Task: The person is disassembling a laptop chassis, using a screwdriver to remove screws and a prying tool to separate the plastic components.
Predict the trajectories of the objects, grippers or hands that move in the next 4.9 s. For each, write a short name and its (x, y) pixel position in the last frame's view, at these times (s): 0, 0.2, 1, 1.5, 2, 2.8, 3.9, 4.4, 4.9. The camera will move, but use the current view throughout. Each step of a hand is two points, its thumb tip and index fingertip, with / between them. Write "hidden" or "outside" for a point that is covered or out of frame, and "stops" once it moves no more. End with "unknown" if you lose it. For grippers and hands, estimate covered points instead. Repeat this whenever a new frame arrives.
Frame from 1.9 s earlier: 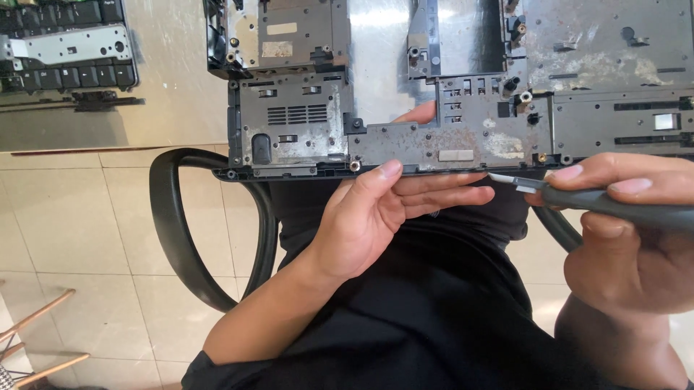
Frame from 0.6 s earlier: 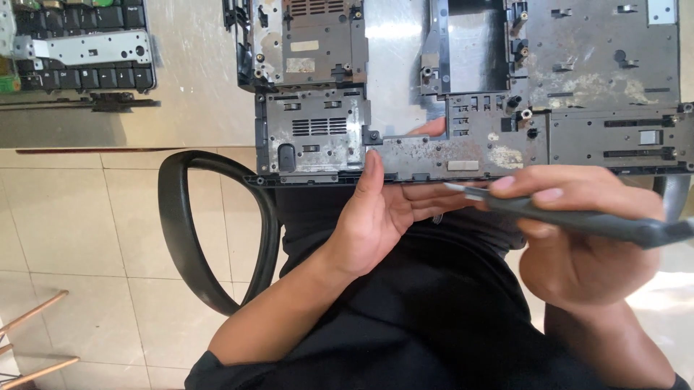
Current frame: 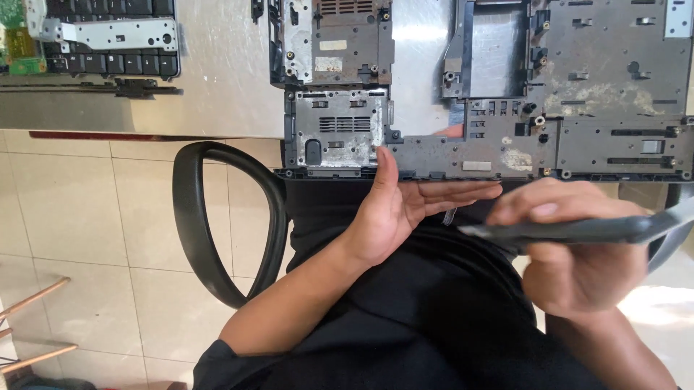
gray double-ended prying tool: (591, 231) (554, 228) (484, 218) (490, 232) (476, 226) (461, 215) (443, 223) (448, 223) (437, 222)
left hand: (381, 149)/(477, 168) (396, 150)/(467, 154) (437, 164)/(480, 179) (434, 164)/(477, 179) (441, 161)/(480, 177) (440, 163)/(481, 179) (401, 142)/(480, 176) (397, 142)/(479, 178) (391, 144)/(480, 181)
right hand: (536, 242)/(538, 213) (538, 254)/(528, 231) (483, 232)/(475, 215) (488, 242)/(477, 230) (474, 234)/(464, 223) (458, 227)/(448, 217) (442, 237)/(443, 226) (448, 235)/(448, 226) (435, 239)/(436, 231)

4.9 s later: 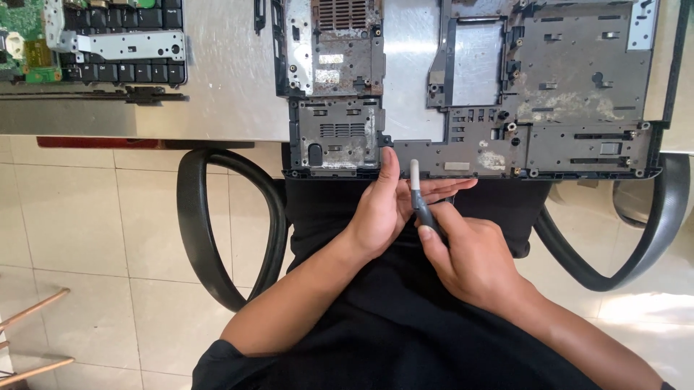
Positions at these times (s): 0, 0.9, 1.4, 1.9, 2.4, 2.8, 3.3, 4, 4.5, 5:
gray double-ended prying tool: (425, 216) (498, 230) (499, 231) (592, 263) (602, 246) (605, 242) (610, 239) (592, 228) (582, 225) (607, 238)
left hand: (384, 149)/(464, 180) (435, 165)/(483, 185) (442, 169)/(486, 183) (478, 182)/(505, 181) (477, 180)/(502, 179) (478, 181)/(502, 179) (475, 181)/(502, 181) (470, 186)/(498, 182) (464, 192)/(490, 183) (463, 190)/(494, 179)
right hand: (423, 231)/(425, 224) (495, 240)/(485, 232) (499, 242)/(483, 237) (550, 239)/(577, 234) (560, 214)/(590, 218) (563, 212)/(593, 213) (566, 208)/(594, 210) (551, 203)/(575, 204) (543, 204)/(567, 202) (569, 210)/(598, 213)

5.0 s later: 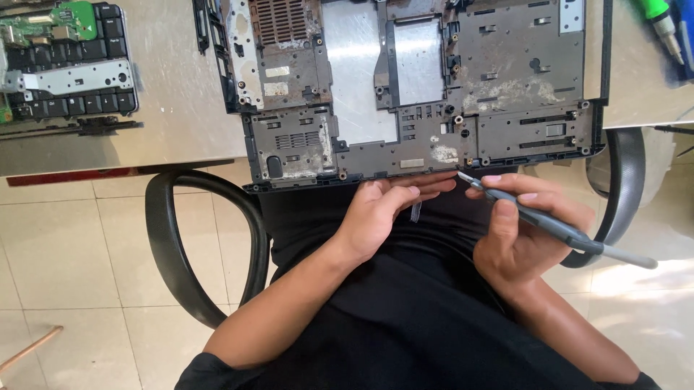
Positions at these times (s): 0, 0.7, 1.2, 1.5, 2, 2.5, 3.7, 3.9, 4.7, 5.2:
gray double-ended prying tool: (545, 222) (535, 213) (505, 213) (549, 219) (527, 218) (563, 227) (517, 230) (506, 219) (497, 228) (480, 235)
left hand: (419, 188)/(448, 173) (420, 187)/(450, 177) (419, 190)/(438, 177) (416, 185)/(445, 172) (416, 184)/(441, 174) (419, 184)/(446, 173) (397, 175)/(425, 183) (373, 164)/(414, 180) (379, 166)/(414, 176) (379, 165)/(411, 176)
right hand: (509, 198)/(535, 198) (496, 191)/(519, 191) (458, 194)/(482, 197) (510, 196)/(537, 196) (492, 198)/(515, 196) (521, 198)/(546, 199) (480, 214)/(501, 205) (471, 203)/(491, 196) (459, 211)/(482, 204) (430, 214)/(452, 214)

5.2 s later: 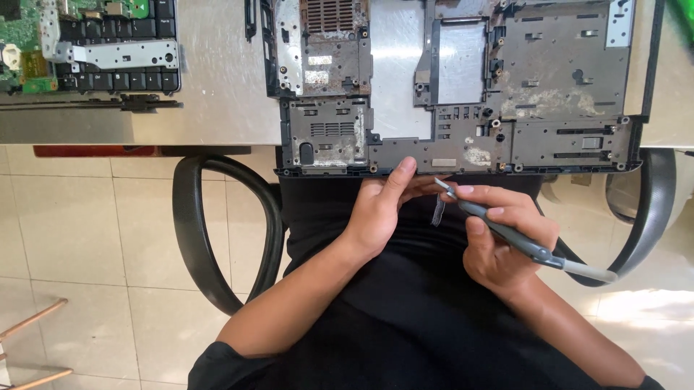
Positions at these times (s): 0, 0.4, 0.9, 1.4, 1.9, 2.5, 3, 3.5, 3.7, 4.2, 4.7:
gray double-ended prying tool: (514, 237) (509, 232) (447, 210) (442, 216) (446, 214) (456, 210) (457, 209) (435, 214) (433, 220) (435, 230) (419, 215)
left hand: (413, 161)/(442, 176) (403, 157)/(446, 177) (410, 152)/(443, 175) (427, 161)/(452, 178) (426, 161)/(450, 179) (434, 161)/(452, 176) (440, 161)/(447, 179) (419, 156)/(449, 180) (417, 156)/(447, 182) (408, 154)/(445, 180) (392, 151)/(442, 182)
right hand: (464, 212)/(486, 215) (458, 218)/(474, 214) (445, 223)/(435, 213) (443, 231)/(430, 224) (444, 231)/(432, 229) (455, 225)/(440, 218) (456, 226)/(441, 219) (436, 229)/(424, 228) (434, 237)/(422, 235) (434, 246)/(421, 245) (415, 234)/(411, 233)

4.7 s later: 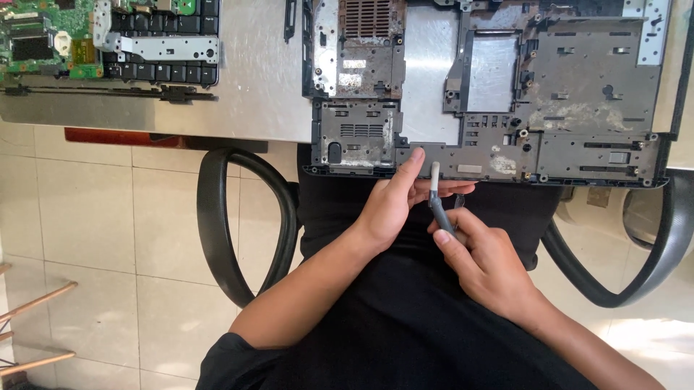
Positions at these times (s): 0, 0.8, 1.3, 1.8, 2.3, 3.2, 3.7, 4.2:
gray laptop bottom chassis: (485, 82) (486, 81) (485, 83) (487, 83) (486, 83) (485, 78) (490, 84) (501, 99)
gray double-ended prying tool: (441, 218) (489, 217) (496, 219) (492, 226) (491, 230) (516, 235) (460, 238) (461, 234)
left hand: (421, 151)/(468, 185) (416, 146)/(443, 189) (417, 150)/(436, 179) (418, 153)/(436, 177) (416, 155)/(433, 179) (416, 146)/(453, 180) (444, 149)/(455, 182) (439, 165)/(471, 188)
right hand: (438, 235)/(432, 235) (473, 234)/(463, 219) (469, 213)/(480, 204) (458, 210)/(469, 204) (449, 209)/(459, 205) (474, 226)/(478, 218) (450, 247)/(436, 218) (460, 236)/(436, 215)

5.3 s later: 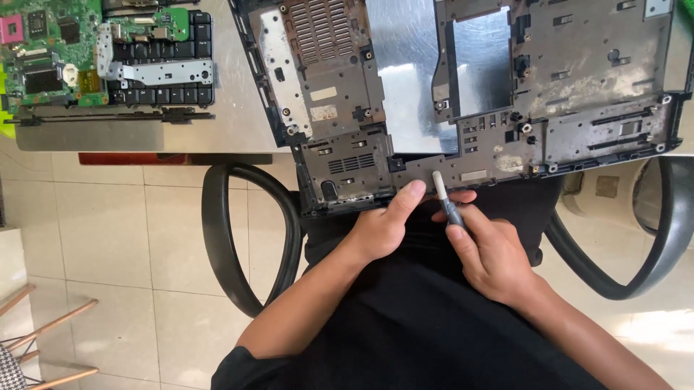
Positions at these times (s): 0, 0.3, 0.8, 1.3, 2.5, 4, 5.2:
gray laptop bottom chassis: (470, 79) (460, 60) (459, 62) (457, 61) (440, 47) (457, 97) (457, 131)
gray double-ended prying tool: (455, 220) (466, 221) (466, 218) (463, 219) (508, 195) (493, 229) (476, 252)
left hand: (444, 185)/(454, 176) (410, 173)/(466, 184) (416, 170)/(466, 182) (410, 169)/(462, 179) (399, 167)/(461, 170) (413, 205)/(469, 207) (415, 228)/(468, 226)
right hand: (452, 226)/(435, 216) (459, 226)/(450, 217) (471, 226)/(447, 224) (467, 227)/(443, 223) (510, 204)/(482, 200) (486, 233)/(475, 218) (475, 258)/(454, 242)

